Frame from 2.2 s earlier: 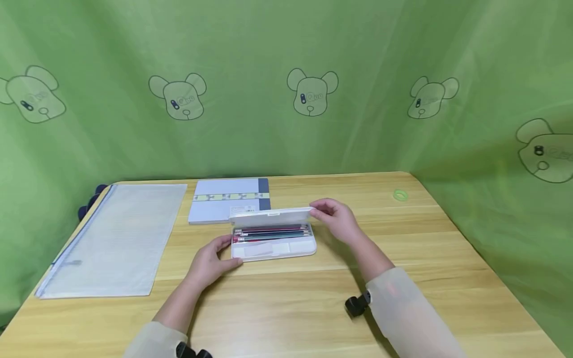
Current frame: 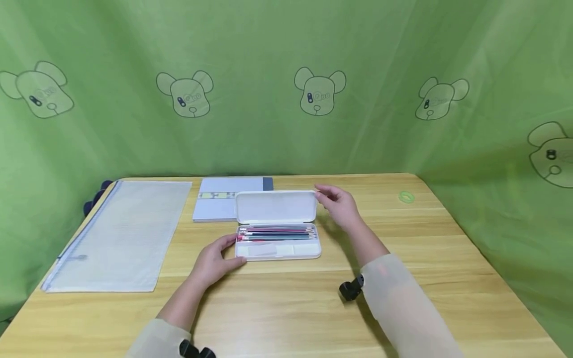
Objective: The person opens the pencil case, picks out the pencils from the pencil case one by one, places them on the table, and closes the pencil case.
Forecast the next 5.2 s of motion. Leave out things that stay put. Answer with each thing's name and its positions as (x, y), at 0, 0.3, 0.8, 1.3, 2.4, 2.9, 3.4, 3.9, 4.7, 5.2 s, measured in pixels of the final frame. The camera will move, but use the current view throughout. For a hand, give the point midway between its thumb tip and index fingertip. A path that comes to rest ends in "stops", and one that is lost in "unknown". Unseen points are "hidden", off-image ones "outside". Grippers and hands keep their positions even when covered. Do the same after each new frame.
red striped pencil: (277, 229) (277, 229) (277, 229) (276, 230) (284, 224) (334, 221) (386, 221) (401, 223) stops
right hand: (329, 190) (330, 198) (309, 223) (305, 230) (314, 227) (360, 225) (409, 226) (423, 227) (421, 226) (419, 222)

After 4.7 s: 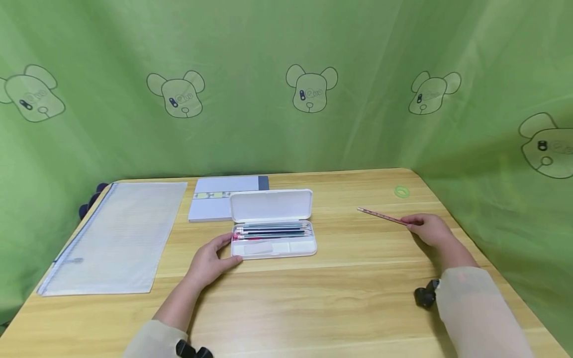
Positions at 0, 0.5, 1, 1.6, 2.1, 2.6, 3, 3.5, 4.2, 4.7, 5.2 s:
dark blue striped pencil: hidden hidden hidden (273, 230) (273, 230) (272, 230) (272, 230) (272, 231) (277, 227) (327, 226) (375, 228)
right hand: (417, 221) (414, 217) (371, 213) (323, 225) (311, 228) (312, 228) (312, 227) (311, 229) (319, 227) (363, 229) (411, 234)

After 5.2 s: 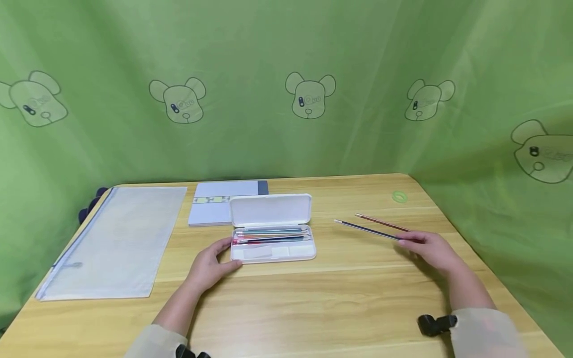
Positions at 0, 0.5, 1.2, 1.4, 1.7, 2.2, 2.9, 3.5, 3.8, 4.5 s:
dark blue striped pencil: (373, 231) (392, 232) (396, 235) (396, 235) (396, 235) (390, 235) stops
right hand: (409, 237) (428, 239) (430, 241) (430, 241) (429, 238) (396, 228) (332, 227) (305, 233) stops

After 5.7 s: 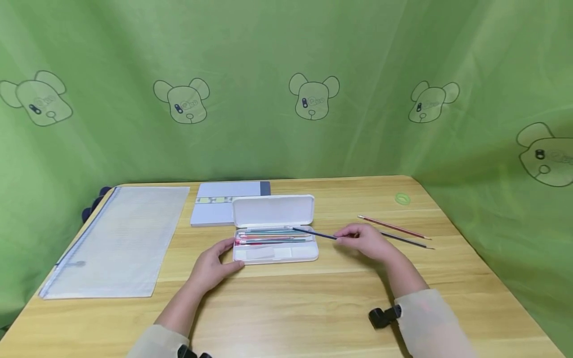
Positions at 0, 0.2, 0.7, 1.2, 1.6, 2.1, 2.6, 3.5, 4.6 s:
dark blue striped pencil: (324, 235) (339, 237) (373, 239) (388, 244) stops
right hand: (349, 237) (363, 239) (398, 244) (415, 247) (417, 249) (419, 247) (408, 237) (343, 230) (312, 232)

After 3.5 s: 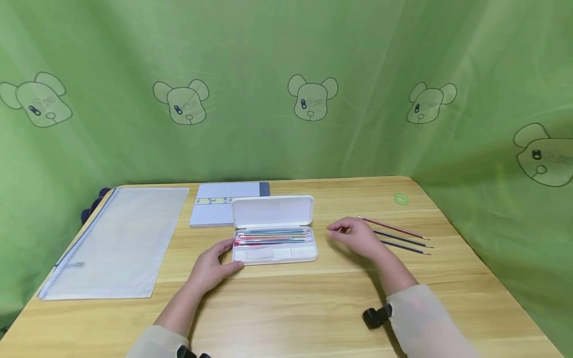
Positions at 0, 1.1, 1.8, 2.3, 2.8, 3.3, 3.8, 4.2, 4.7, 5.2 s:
teal striped pencil: (274, 233) (273, 233) (273, 233) (275, 231) (301, 229) (344, 232) (380, 238) (389, 245) (392, 251) (392, 250)
right hand: (342, 230) (311, 233) (311, 234) (314, 233) (338, 232) (381, 237) (416, 245) (426, 252) (427, 256) (427, 257)

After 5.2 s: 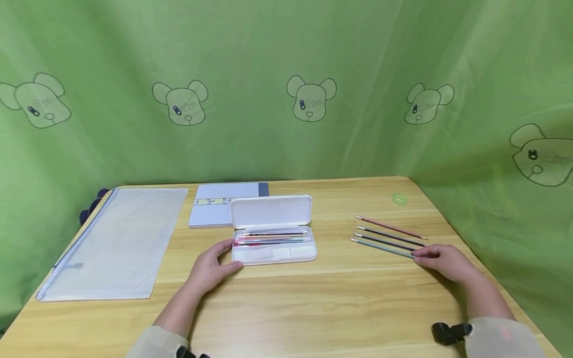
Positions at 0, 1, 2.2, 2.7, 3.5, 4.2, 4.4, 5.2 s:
dark blue striped pencil: (274, 235) (274, 235) (274, 235) (275, 235) (275, 235) (276, 235) (278, 233) (337, 226)
right hand: (425, 256) (377, 229) (310, 232) (309, 233) (309, 234) (309, 232) (311, 232) (366, 230)

